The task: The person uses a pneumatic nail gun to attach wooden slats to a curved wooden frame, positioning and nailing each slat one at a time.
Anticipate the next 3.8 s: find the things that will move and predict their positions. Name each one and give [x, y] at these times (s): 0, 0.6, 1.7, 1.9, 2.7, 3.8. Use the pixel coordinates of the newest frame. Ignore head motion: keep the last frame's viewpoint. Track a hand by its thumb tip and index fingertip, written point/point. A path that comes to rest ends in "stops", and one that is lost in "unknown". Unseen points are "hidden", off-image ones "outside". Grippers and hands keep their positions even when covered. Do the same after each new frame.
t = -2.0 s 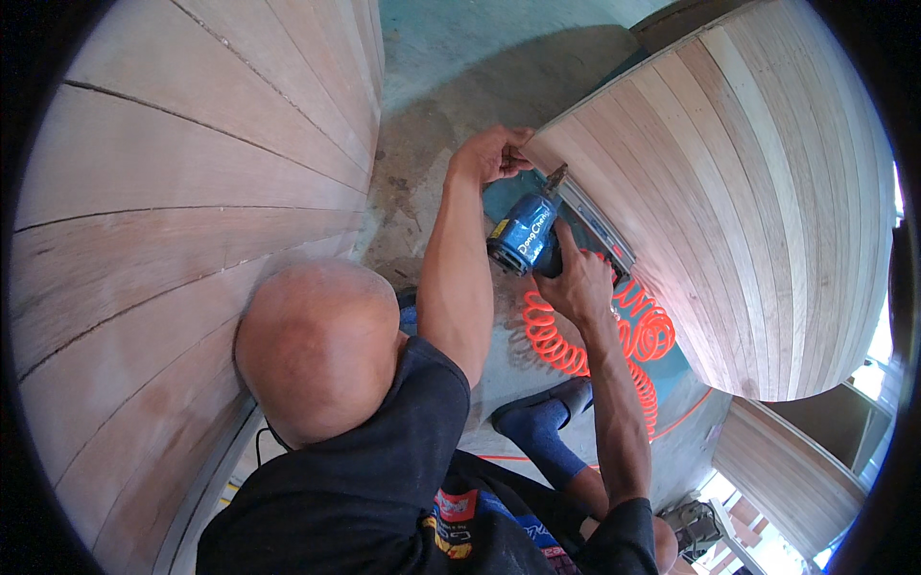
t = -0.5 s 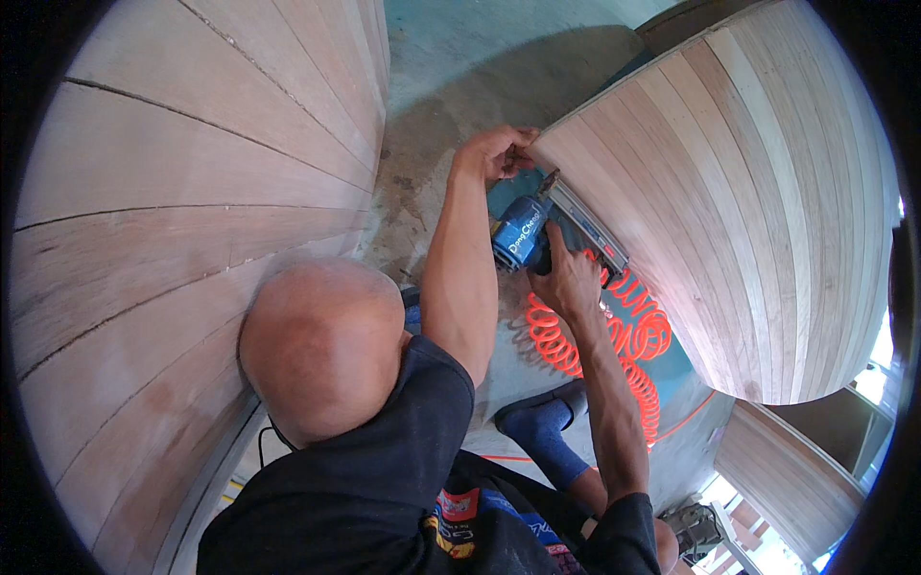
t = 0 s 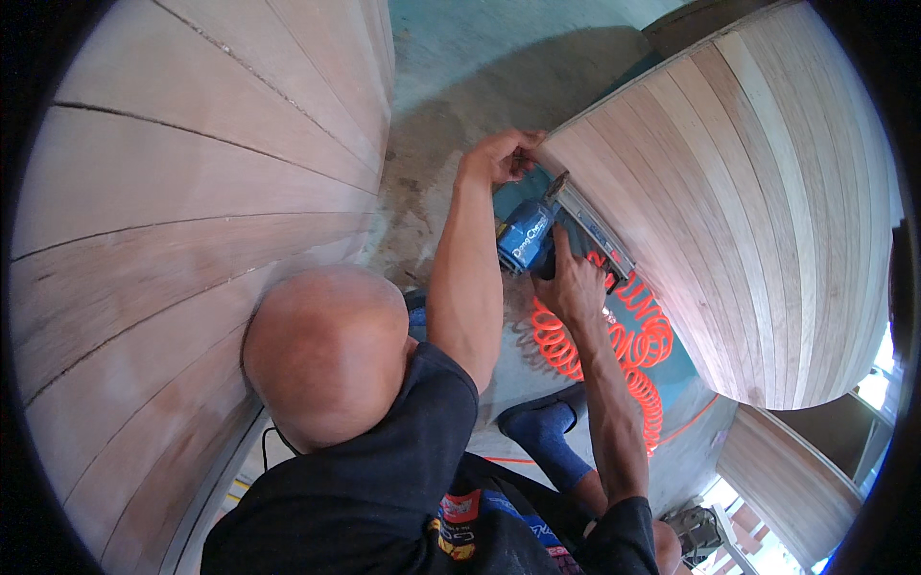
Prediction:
blue pneumatic nail gun: [550, 236] [550, 236] [543, 240] [543, 236] [569, 282] [658, 490]
orange coiled air hose: [633, 345] [632, 347] [629, 346] [628, 344] [652, 368] [652, 428]
left hand: [542, 139]/[548, 136] [542, 137]/[548, 135] [537, 142]/[546, 137] [541, 138]/[546, 137] [531, 129]/[536, 138] outside
right hand: [542, 273]/[560, 226] [540, 271]/[560, 226] [533, 275]/[546, 230] [534, 272]/[547, 228] [562, 319]/[576, 271] [641, 502]/[636, 502]

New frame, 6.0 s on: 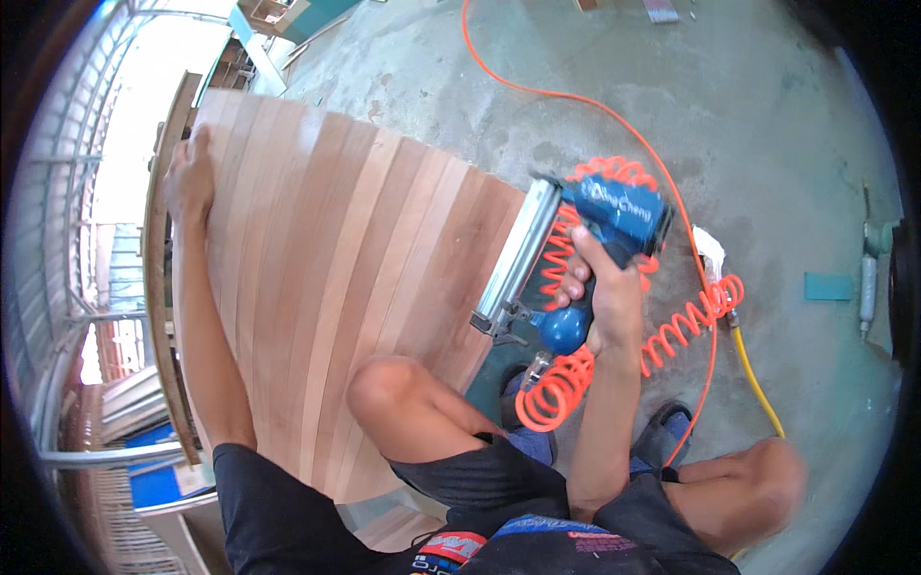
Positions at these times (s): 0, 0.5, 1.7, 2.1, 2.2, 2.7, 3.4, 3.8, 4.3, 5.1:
blue pneumatic nail gun: [578, 247] [578, 274] [467, 229] [478, 209] [484, 199] [488, 199] [503, 215] [501, 218] [514, 228] [515, 235]
orange coiled air hose: [659, 342] [646, 290] [636, 270] [637, 258] [637, 254] [644, 265] [650, 265] [651, 270] stops
left hand: [199, 132]/[190, 147] [172, 149]/[178, 161] [190, 138]/[192, 158] [196, 142]/[194, 163] [199, 137]/[195, 159] [204, 137]/[196, 157] [197, 137]/[193, 156] [194, 138]/[190, 156] stops
right hand: [574, 235]/[575, 244] [572, 272]/[568, 270] [437, 262]/[449, 251] [446, 248]/[464, 225] [452, 235]/[467, 215] [457, 229]/[470, 212] [476, 238]/[486, 223] [472, 240]/[483, 224] [491, 246]/[500, 231] [489, 250]/[500, 235]

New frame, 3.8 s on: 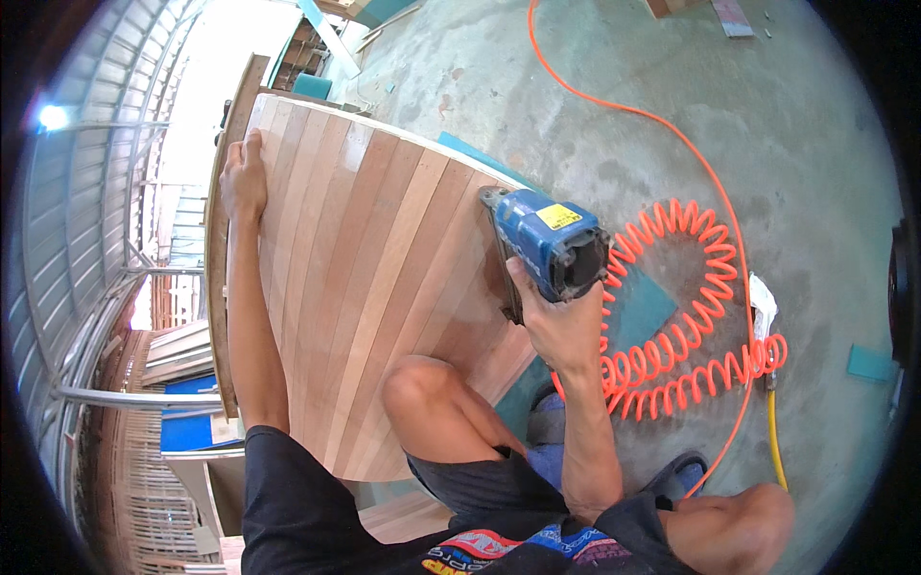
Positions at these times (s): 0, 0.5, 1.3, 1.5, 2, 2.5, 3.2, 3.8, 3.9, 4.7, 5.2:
blue pneumatic nail gun: [544, 247] [558, 258] [559, 264] [570, 269] [559, 272] [573, 274] [576, 283] [587, 294] [585, 291] [598, 290] [613, 295]
orange coiled air hose: [688, 328] [693, 334] [689, 329] [690, 331] [687, 335] [685, 338] [684, 339] [682, 347] [682, 344] [688, 342] [687, 334]
right hand: [511, 267]/[526, 250] [531, 274]/[545, 258] [529, 277]/[545, 261] [541, 283]/[555, 269] [533, 288]/[548, 273] [549, 287]/[558, 279] [559, 282]/[567, 274] [570, 289]/[576, 286] [571, 288]/[575, 285] [579, 291]/[584, 288] [598, 294]/[600, 303]

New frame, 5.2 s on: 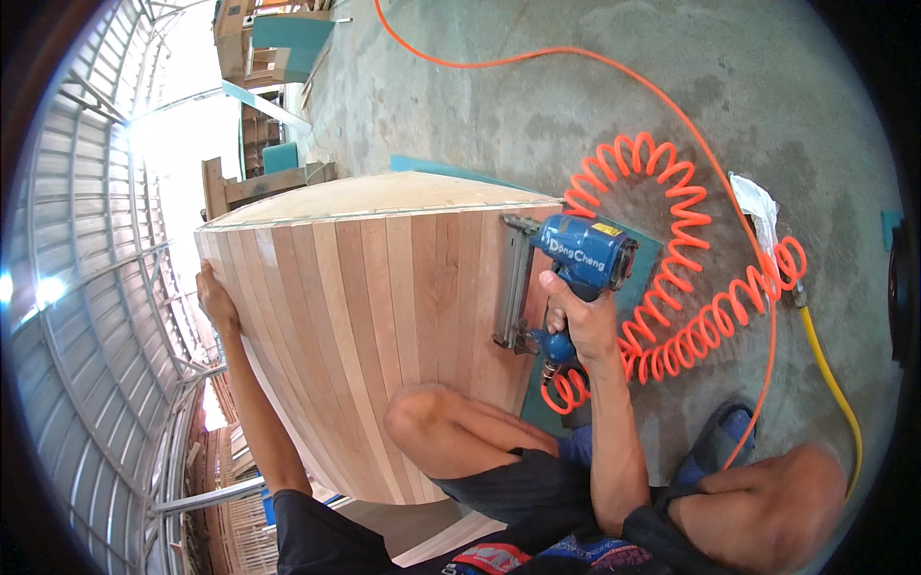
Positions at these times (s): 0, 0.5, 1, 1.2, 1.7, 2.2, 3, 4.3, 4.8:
blue pneumatic nail gun: [567, 267] [558, 273] [552, 275] [550, 276] [562, 278] [565, 273] [575, 272] [586, 272] [590, 271]
orange coiled air hose: [671, 279] [670, 283] [671, 289] [667, 292] stops
right hand: [547, 274]/[558, 281] [541, 276]/[552, 283] [527, 279]/[542, 283] [532, 277]/[544, 283] [545, 276]/[554, 287] [546, 271]/[556, 281] [556, 266]/[563, 279] [570, 264]/[574, 274] [580, 260]/[580, 269]

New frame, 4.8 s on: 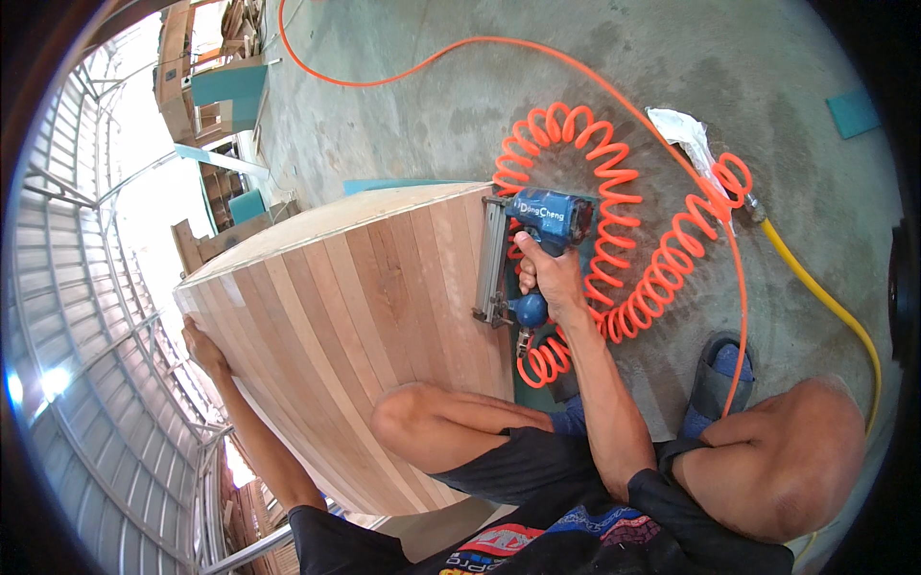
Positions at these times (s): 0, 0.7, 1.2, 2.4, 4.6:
blue pneumatic nail gun: [532, 244] [535, 246] [555, 237] hidden [756, 16]
orange coiled air hose: [613, 250] [616, 254] [617, 234] [511, 190] [671, 198]
left hand: [185, 318]/[202, 321] [185, 321]/[200, 319] [192, 310]/[194, 305] [204, 290]/[200, 296] unknown
right hand: [518, 236]/[523, 244] [524, 236]/[530, 245] [543, 213]/[549, 225] unknown

